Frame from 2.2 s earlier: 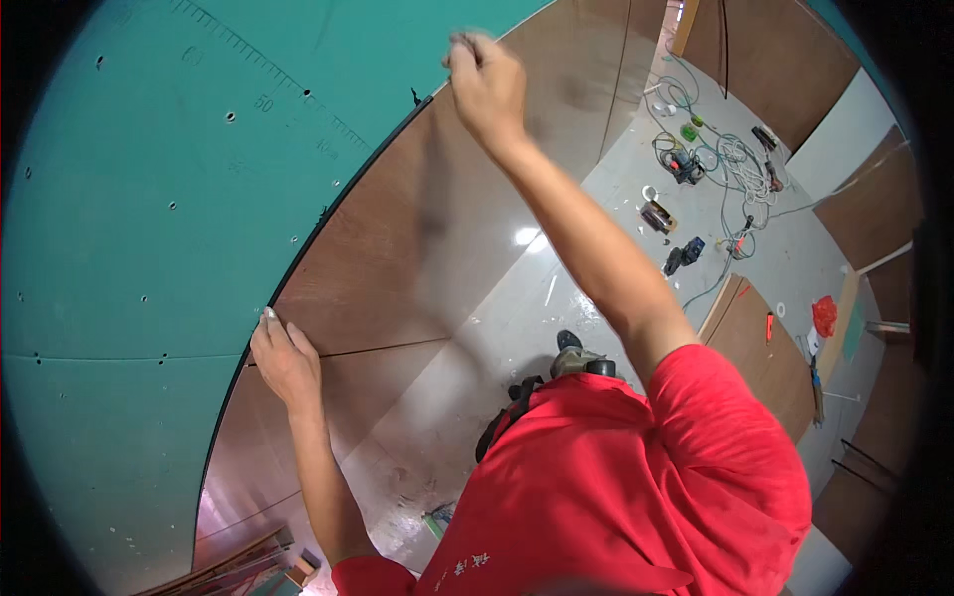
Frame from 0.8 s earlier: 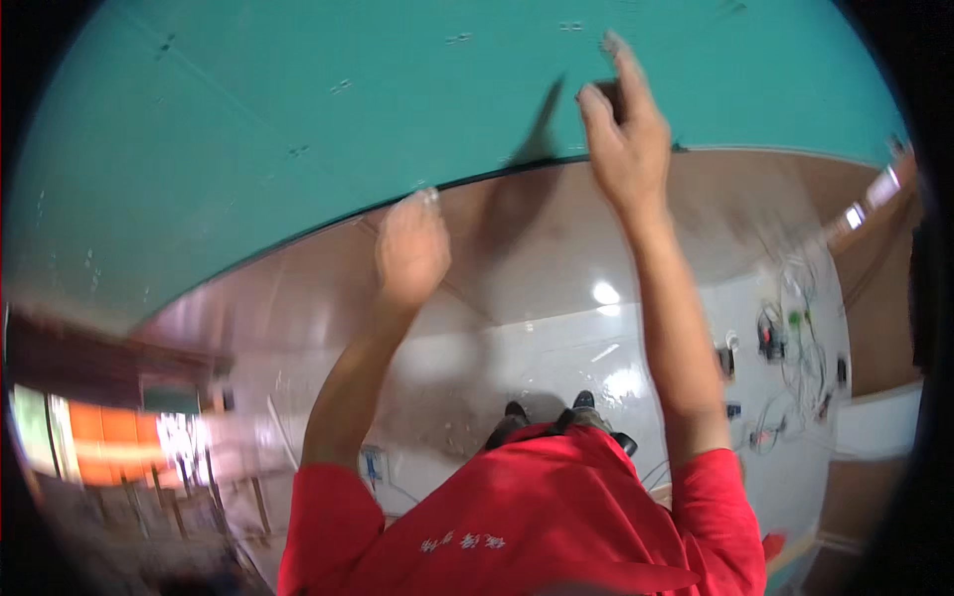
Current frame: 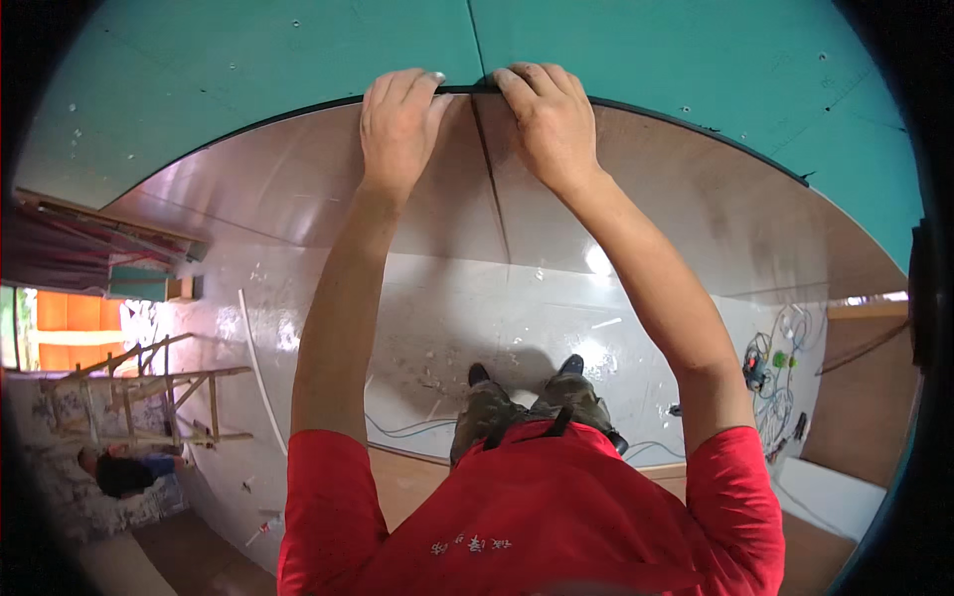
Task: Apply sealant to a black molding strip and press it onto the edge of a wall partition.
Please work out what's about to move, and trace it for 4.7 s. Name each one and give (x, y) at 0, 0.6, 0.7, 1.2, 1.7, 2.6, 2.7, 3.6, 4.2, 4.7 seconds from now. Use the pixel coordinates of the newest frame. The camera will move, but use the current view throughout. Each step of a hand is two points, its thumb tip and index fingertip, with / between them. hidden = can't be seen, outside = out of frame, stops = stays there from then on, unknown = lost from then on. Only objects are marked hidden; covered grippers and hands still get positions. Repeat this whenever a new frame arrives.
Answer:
black molding strip: (331, 104) (356, 98) (360, 97) (314, 107) (324, 104) (312, 107) (320, 109) (373, 96) (410, 94) (354, 101)
left hand: (445, 99)/(439, 78) (468, 97)/(456, 90) (470, 97)/(457, 91) (392, 104)/(395, 92) (347, 105)/(343, 97) (351, 105)/(345, 103) (347, 106)/(343, 102) (477, 100)/(487, 84) (526, 112)/(538, 94) (461, 174)/(479, 143)
right hand: (513, 101)/(507, 78) (511, 106)/(510, 96) (513, 105)/(514, 97) (533, 115)/(512, 87) (494, 111)/(480, 85) (388, 120)/(379, 93) (389, 123)/(379, 99) (521, 117)/(519, 90) (617, 138)/(615, 107) (596, 148)/(593, 103)

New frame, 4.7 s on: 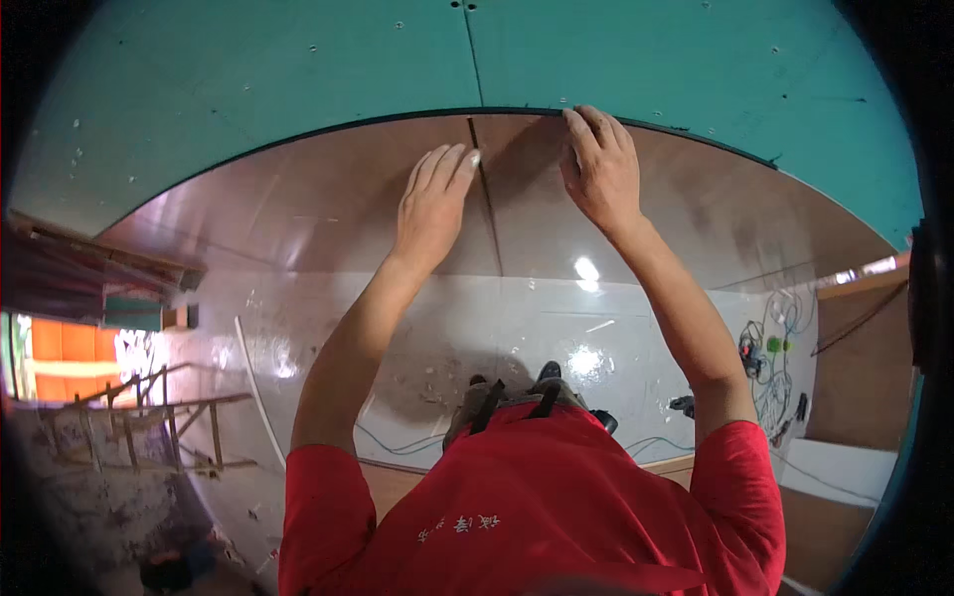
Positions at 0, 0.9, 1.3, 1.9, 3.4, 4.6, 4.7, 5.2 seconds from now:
black molding strip: (358, 122) (276, 152) (257, 156) (250, 156) (222, 164) (154, 200) (112, 216) (112, 216)
left hand: (458, 185)/(473, 156) (262, 169)/(259, 155) (258, 173)/(258, 158) (200, 188)/(197, 176) (170, 201)/(165, 192) (161, 224)/(149, 218) stops
right hand: (577, 153)/(572, 113) (282, 172)/(263, 150) (289, 177)/(269, 150) (224, 186)/(209, 171) (248, 175)/(237, 157) (237, 178)/(219, 159) (248, 179)/(230, 157) (285, 188)/(270, 161)

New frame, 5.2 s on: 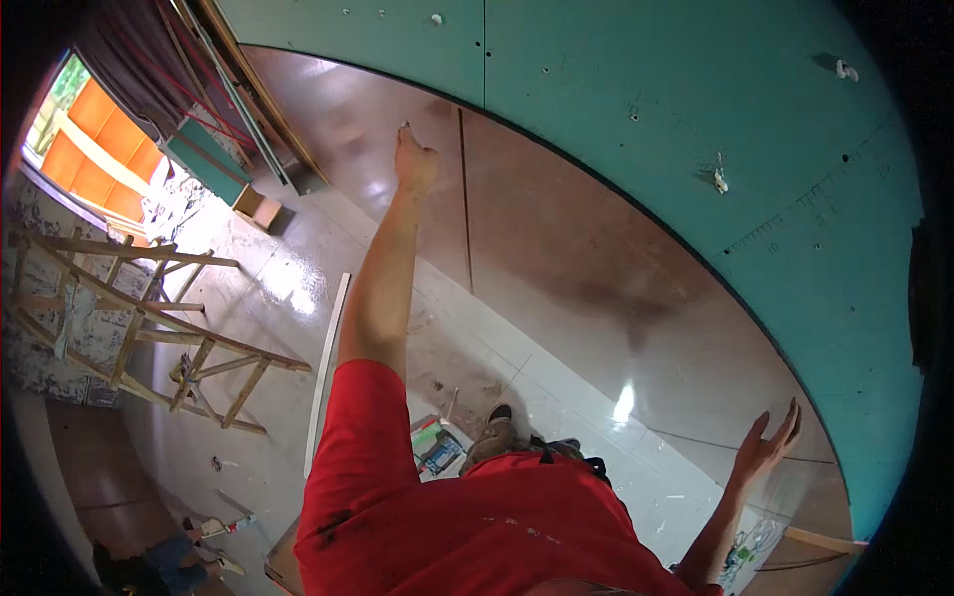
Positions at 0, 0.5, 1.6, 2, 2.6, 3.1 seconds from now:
left hand: (422, 148)/(404, 122) (413, 210)/(395, 183) (368, 131)/(359, 102) (369, 135)/(365, 106) stops
right hand: (771, 417)/(796, 401) (681, 474)/(699, 455) (568, 441)/(569, 441) (558, 455)/(557, 454) (526, 330)/(541, 322) (475, 179)/(467, 176)

